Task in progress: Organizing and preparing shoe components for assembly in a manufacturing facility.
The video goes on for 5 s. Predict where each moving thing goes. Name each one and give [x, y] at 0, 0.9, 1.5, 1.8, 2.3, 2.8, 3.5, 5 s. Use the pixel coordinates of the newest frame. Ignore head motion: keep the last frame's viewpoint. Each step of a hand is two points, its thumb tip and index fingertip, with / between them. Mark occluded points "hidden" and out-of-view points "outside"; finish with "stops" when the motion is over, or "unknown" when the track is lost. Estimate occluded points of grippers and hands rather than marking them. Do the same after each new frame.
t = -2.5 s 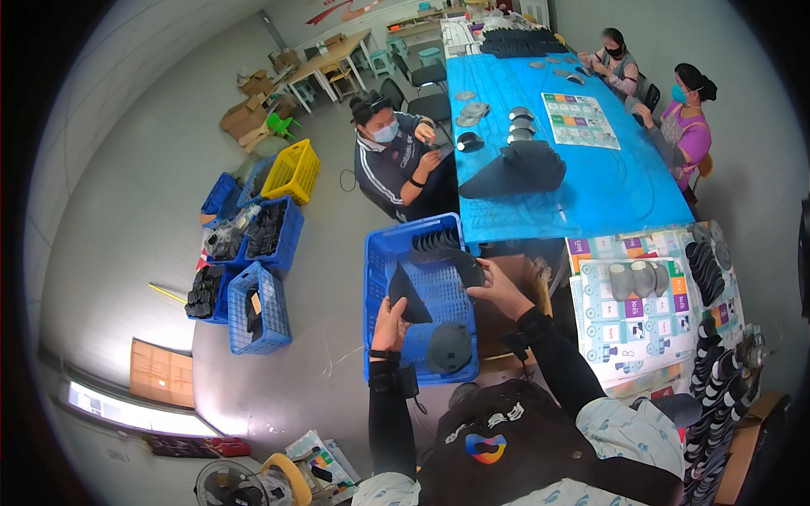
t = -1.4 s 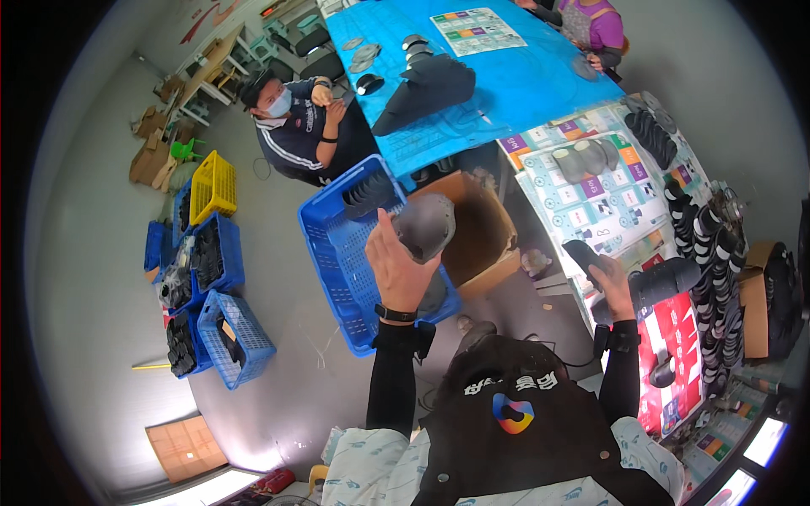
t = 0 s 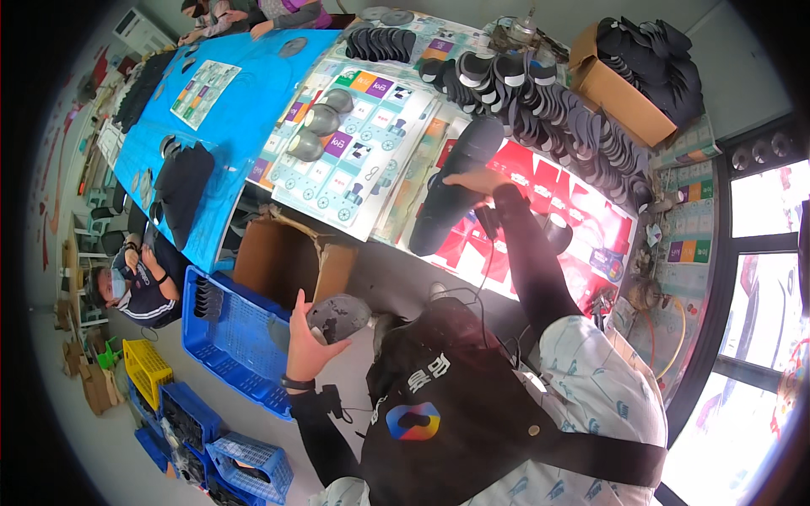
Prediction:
worn gray shoe piece with dark fabric backing: [338, 318] [318, 318] [399, 297] [381, 322] [364, 339] stops
left hand: [345, 343]/[299, 291] [306, 316]/[324, 306] [393, 300]/[382, 295] [375, 321]/[362, 314] [358, 337]/[348, 330] stops
right hand: [448, 180]/[459, 186] [429, 188]/[441, 183] [457, 248]/[450, 238] [445, 248]/[448, 245] [444, 272]/[451, 276] [444, 275]/[452, 281] stops

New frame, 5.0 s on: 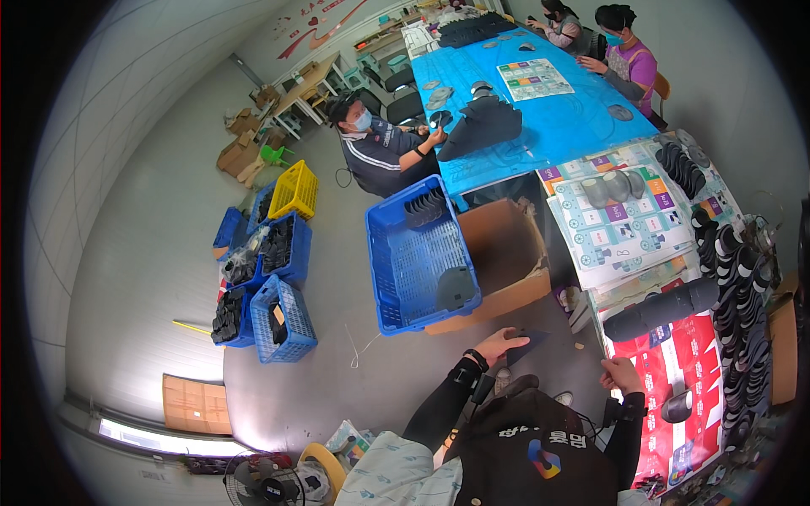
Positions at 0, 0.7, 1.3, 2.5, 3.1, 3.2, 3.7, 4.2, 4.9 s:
worn gray shoe piece with dark fabric backing: [523, 345] [502, 343] [524, 333] [621, 311] [606, 380] [600, 378] [494, 264] [520, 233] [612, 385]
left hand: [528, 340]/[516, 331] [506, 346]/[515, 338] [521, 320]/[525, 330] [597, 281]/[639, 309] [573, 386]/[648, 331] [565, 384]/[638, 329] [452, 285]/[548, 234] [482, 261]/[544, 208] [581, 379]/[641, 336]
right hand: [604, 361]/[603, 371] [596, 356]/[591, 357] [595, 357]/[593, 378] [659, 382]/[658, 371] [668, 390]/[626, 360] [659, 388]/[616, 360] [644, 416]/[601, 380] [643, 421]/[534, 362] [663, 396]/[641, 378]

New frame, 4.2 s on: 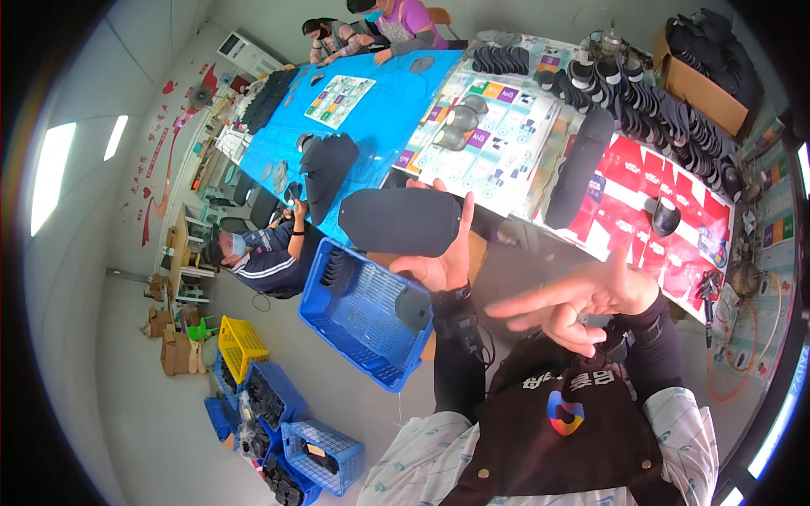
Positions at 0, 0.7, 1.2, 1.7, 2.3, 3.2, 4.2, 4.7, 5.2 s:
worn gray shoe piece with dark fabric backing: [400, 221] [589, 257] [663, 219] [682, 174] [642, 177] [636, 176] [640, 186] [649, 183] [635, 190]
glossy black shoe piece with white tip: [732, 181] [732, 181] [732, 181] [732, 181] [732, 181] [727, 176] [738, 165] [720, 153] [711, 164]
left hand: [390, 270]/[404, 186] [561, 278]/[571, 199] [647, 233]/[676, 174] [684, 191]/[646, 124] [630, 152]/[631, 147] [625, 152]/[621, 146] [625, 154]/[629, 158] [632, 157]/[632, 151] [604, 187]/[606, 163]
right hand: [631, 252]/[501, 304] [638, 220]/[608, 228] [674, 183]/[647, 187] [699, 162]/[670, 153] [725, 180]/[725, 178] [732, 187]/[735, 183] [742, 176]/[742, 175] [723, 169]/[713, 159] [712, 192]/[702, 167]

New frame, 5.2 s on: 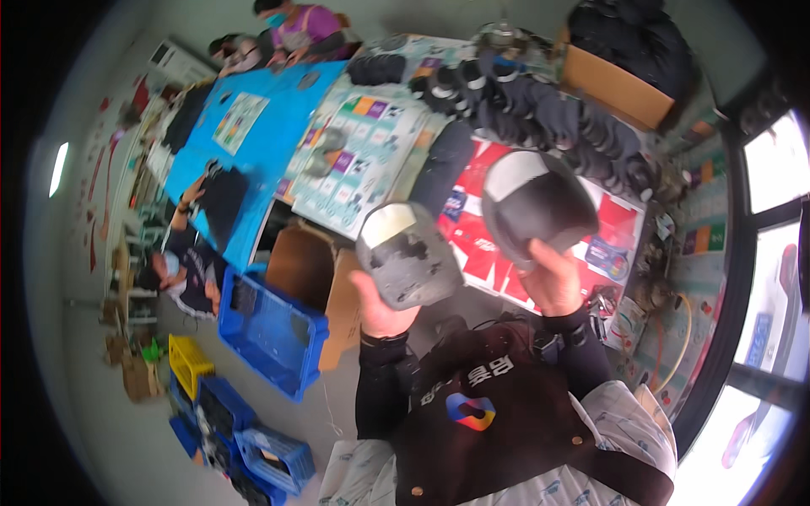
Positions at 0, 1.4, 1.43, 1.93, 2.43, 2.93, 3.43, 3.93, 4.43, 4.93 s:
worn gray shoe piece with dark fabric backing: [408, 256] [409, 259] [410, 259] [408, 264] [414, 276] [411, 284] [388, 313] [403, 311] [413, 301] [408, 284]
glossy black shoe piece with white tip: [538, 206] [469, 228] [465, 235] [447, 251] [433, 273] [434, 280] [465, 281] [474, 282] [449, 283] [441, 273]
left hand: [338, 275]/[385, 222] [358, 254]/[397, 225] [363, 254]/[401, 226] [408, 280]/[385, 242] [416, 298]/[397, 254] [405, 304]/[402, 253] [362, 334]/[404, 265] [387, 337]/[419, 261] [416, 330]/[397, 254] [409, 297]/[404, 251]
right hand: [532, 244]/[529, 207] [485, 255]/[478, 228] [477, 259]/[470, 230] [452, 280]/[466, 219] [455, 289]/[446, 242] [448, 309]/[436, 251] [516, 280]/[436, 264] [524, 287]/[440, 250] [454, 327]/[451, 234] [442, 303]/[448, 233]

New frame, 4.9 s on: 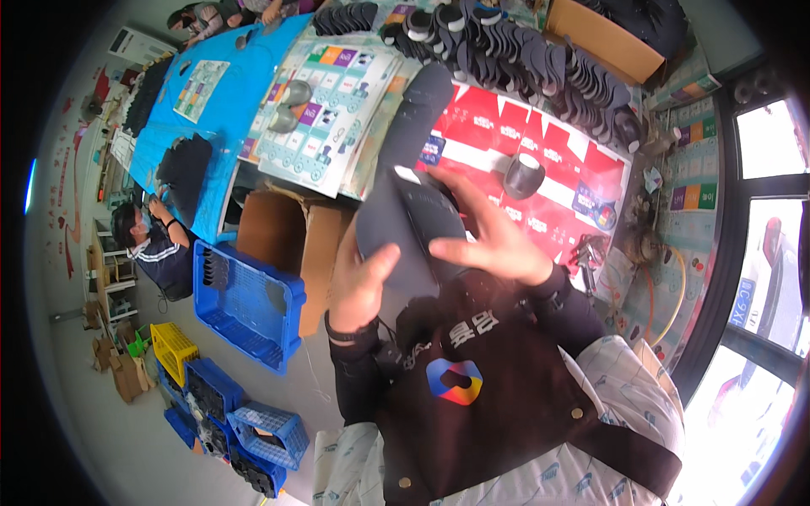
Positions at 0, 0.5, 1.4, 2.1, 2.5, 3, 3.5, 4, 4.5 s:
worn gray shoe piece with dark fabric backing: [391, 234] [385, 221] [370, 214] [153, 267] [213, 282] [319, 304] [253, 238] [274, 195] [297, 156]
glossy black shoe piece with white tip: [432, 218] [422, 205] [414, 197] [420, 181] [581, 164] [633, 137] stops
left hand: [394, 248]/[384, 196] [389, 236]/[375, 191] [364, 226]/[372, 182] [174, 257]/[135, 288] [216, 282]/[208, 280] [319, 298]/[308, 297] [287, 243]/[221, 253] [319, 209]/[241, 169] [350, 201]/[212, 128]
right hand: [433, 253]/[434, 173] [425, 245]/[430, 164] [407, 234]/[421, 156] [426, 191]/[436, 135] [583, 159]/[571, 155] [633, 140]/[645, 128] [506, 158]/[496, 69] [239, 336]/[159, 305] [347, 92]/[358, 111]

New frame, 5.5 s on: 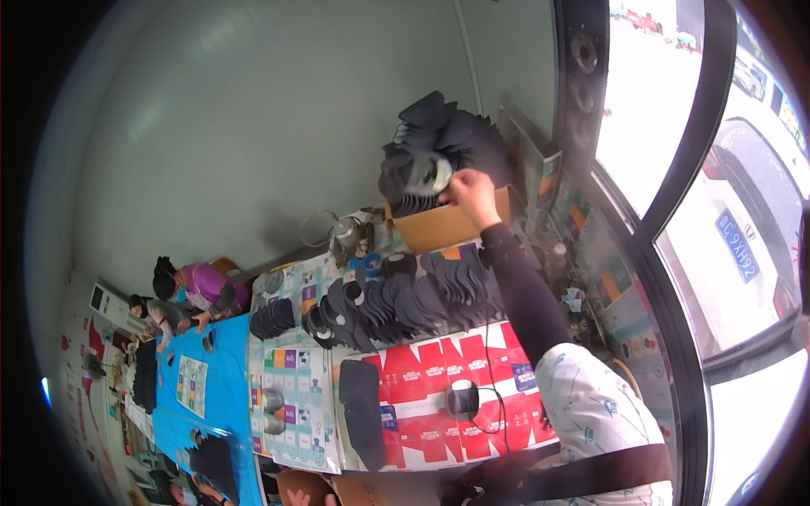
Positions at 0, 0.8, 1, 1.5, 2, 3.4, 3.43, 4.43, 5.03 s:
worn gray shoe piece with dark fabric backing: hidden [311, 446] [310, 495] outside outside outside outside outside outside
black fabric-backed shoe piece with white tip: hidden [423, 106] [414, 117] [411, 116] [408, 115] outside outside outside outside
left hand: [332, 492]/[283, 482] [337, 455]/[294, 438] [336, 496]/[305, 491] outside outside outside outside outside outside
right hand: [450, 181]/[444, 185] [411, 102]/[428, 84] [412, 117]/[418, 105] [417, 112]/[415, 105] [416, 106]/[418, 105] outside outside outside outside/[317, 503]

